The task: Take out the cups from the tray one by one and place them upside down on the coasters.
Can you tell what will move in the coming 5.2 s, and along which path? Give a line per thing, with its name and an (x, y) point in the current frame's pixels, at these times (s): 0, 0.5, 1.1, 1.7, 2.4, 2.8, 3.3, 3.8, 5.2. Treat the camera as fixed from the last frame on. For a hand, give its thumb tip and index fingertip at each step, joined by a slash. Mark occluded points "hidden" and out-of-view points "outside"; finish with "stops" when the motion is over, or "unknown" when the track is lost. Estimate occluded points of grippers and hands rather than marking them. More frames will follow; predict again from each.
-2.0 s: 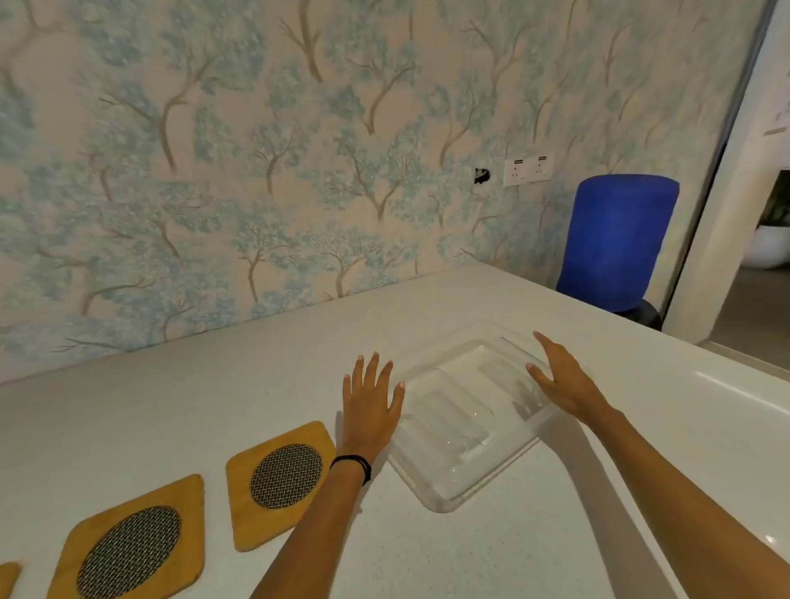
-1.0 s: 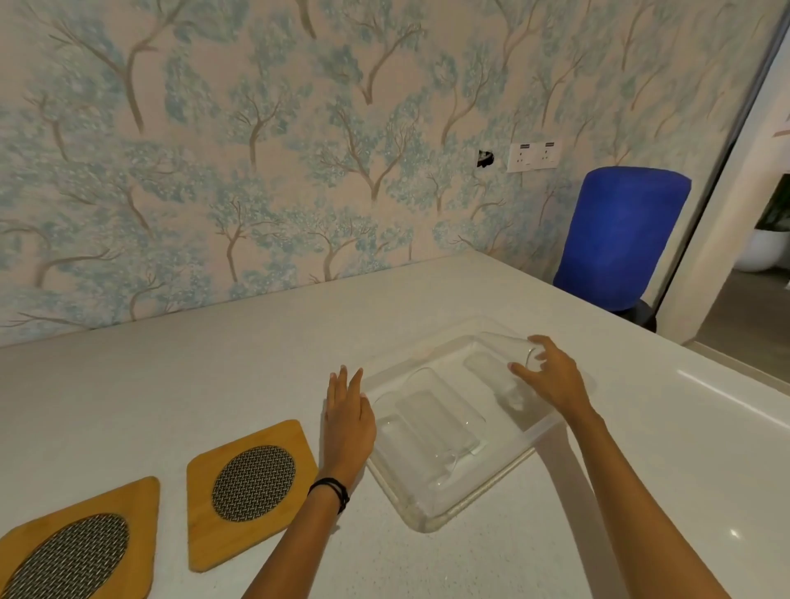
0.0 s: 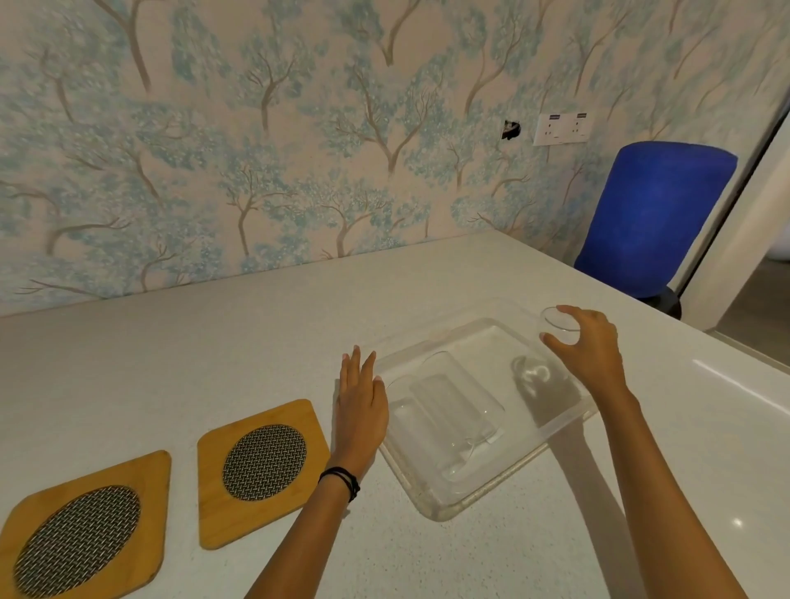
clear drinking glass: (465, 390) (465, 390) (461, 389) (478, 371) (527, 373) stops
clear drinking glass: (432, 422) (432, 422) (432, 422) (432, 422) (432, 422) (432, 422) (432, 422) (429, 420) (448, 395)
right hand: (540, 332)/(560, 308) (476, 376)/(475, 350) (455, 410)/(473, 370) (480, 372)/(506, 341) (508, 359)/(530, 335) (500, 364)/(517, 340) (448, 380)/(444, 361) (394, 400)/(405, 374) (430, 386)/(448, 336)

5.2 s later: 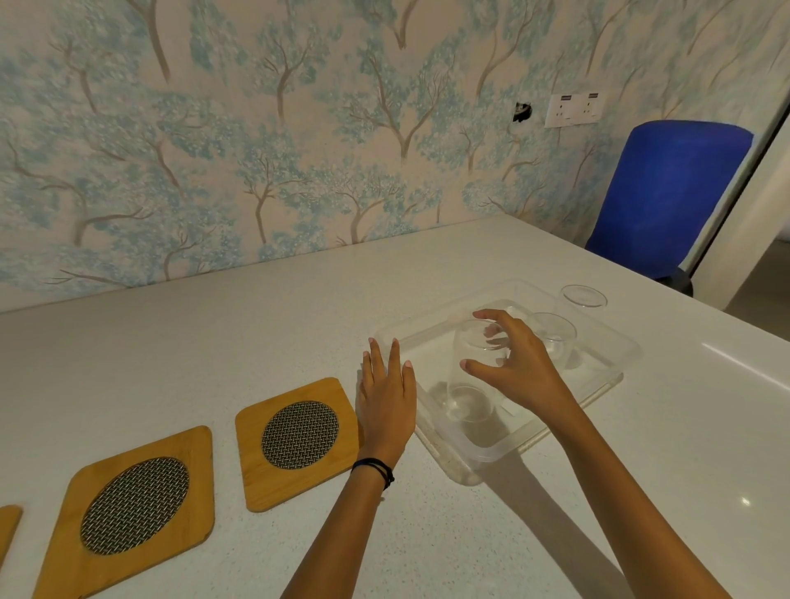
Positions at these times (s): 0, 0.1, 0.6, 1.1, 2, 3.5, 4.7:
clear drinking glass: (474, 368) (475, 369) (469, 376) (470, 377) (471, 380) (467, 367) (306, 391)
left hand: (407, 364)/(392, 336) (407, 364)/(392, 336) (407, 364)/(392, 335) (407, 364)/(394, 335) (406, 364)/(394, 335) (299, 428)/(281, 396) (264, 468)/(240, 437)
right hand: (458, 359)/(473, 312) (457, 363)/(473, 315) (454, 371)/(468, 322) (452, 376)/(464, 327) (454, 380)/(464, 332) (453, 363)/(452, 319) (282, 387)/(279, 341)

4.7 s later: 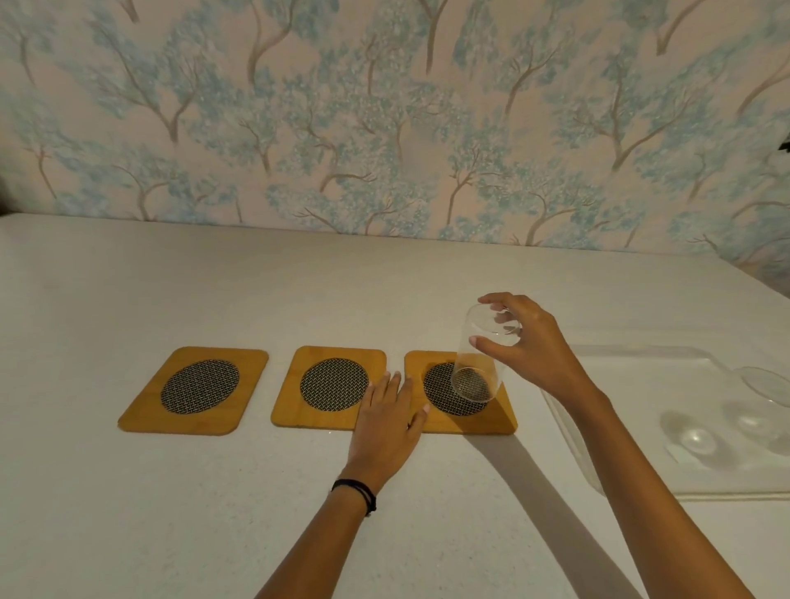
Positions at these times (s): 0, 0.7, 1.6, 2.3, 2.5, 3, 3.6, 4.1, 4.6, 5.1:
clear drinking glass: (734, 414) (734, 414) (734, 414) (728, 411) (726, 409) (731, 409) (705, 360) (571, 358) (437, 364) (353, 358)
clear drinking glass: (484, 352) (460, 358) stops
left hand: (425, 400)/(409, 370) (424, 401)/(409, 370) (442, 405)/(438, 364) (633, 442)/(626, 395) (639, 444)/(620, 397) (636, 451)/(602, 400) (523, 449)/(511, 409) (388, 427)/(385, 394) (319, 421)/(313, 386) (314, 421)/(304, 386)
right hand: (471, 340)/(478, 302) (446, 345)/(450, 312) (596, 360)/(595, 331) (752, 408)/(758, 378) (749, 414)/(760, 374) (739, 409)/(756, 368) (717, 354)/(744, 307) (566, 354)/(580, 302) (419, 362)/(426, 309) (330, 354)/(337, 310)

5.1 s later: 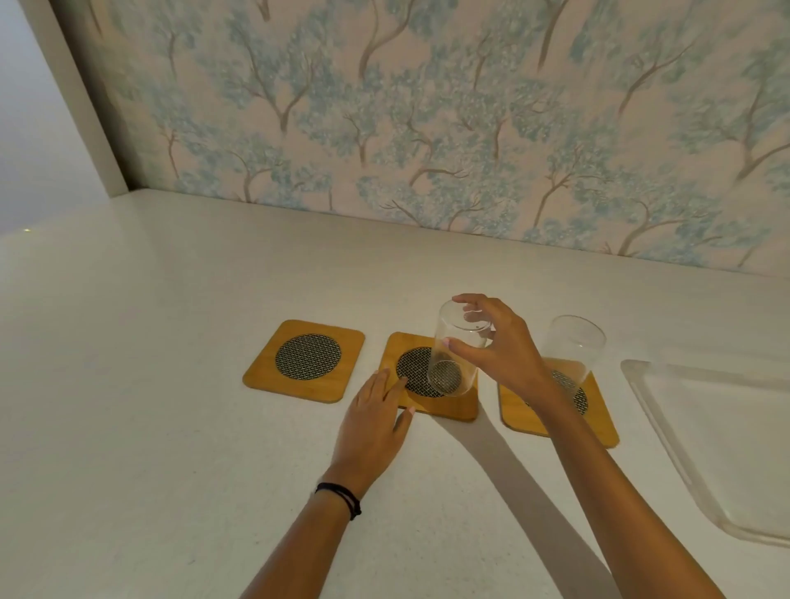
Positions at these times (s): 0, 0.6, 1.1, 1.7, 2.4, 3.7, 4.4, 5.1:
clear drinking glass: outside outside outside outside outside outside (770, 374) (524, 367)
clear drinking glass: (458, 348) (435, 343) stops
left hand: (412, 403)/(402, 370) (411, 402)/(401, 371) (409, 402)/(402, 371) (506, 403)/(511, 389) (724, 459)/(725, 424) (721, 452)/(705, 403) (528, 435)/(524, 395) (328, 393)/(326, 362)
right hand: (443, 341)/(451, 300) (419, 334)/(429, 295) (452, 344)/(452, 304) (634, 402)/(615, 393) outside outside outside (517, 361)/(537, 307)

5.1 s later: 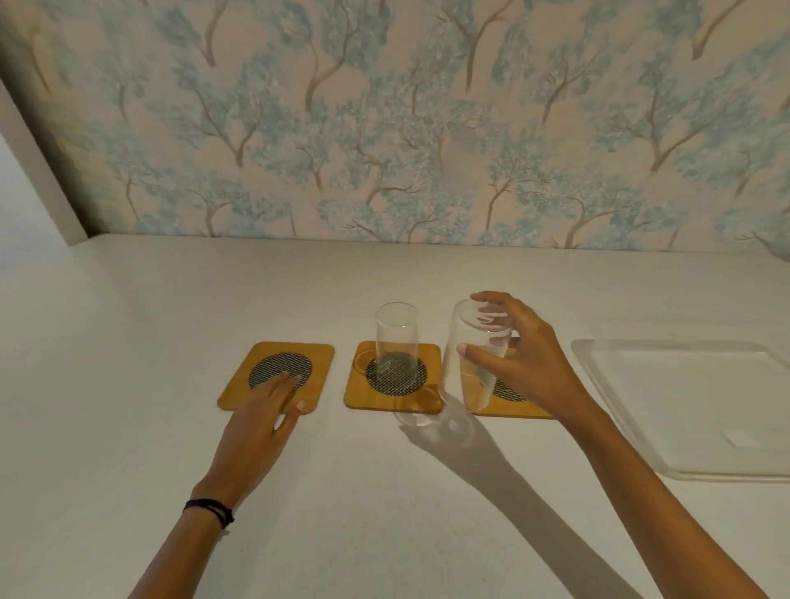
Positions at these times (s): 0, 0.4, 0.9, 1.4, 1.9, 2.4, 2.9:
clear drinking glass: (474, 354) (383, 357) (321, 354) (292, 344) (274, 339) (268, 343) (270, 347)
left hand: (299, 403)/(295, 375) (236, 391)/(237, 368) (246, 403)/(231, 373) (251, 401)/(228, 371) stops
right hand: (458, 347)/(470, 297) (366, 351)/(379, 299) (301, 347)/(315, 301) (271, 335)/(283, 298) (251, 329)/(265, 294) (245, 334)/(259, 299) (248, 341)/(260, 303)

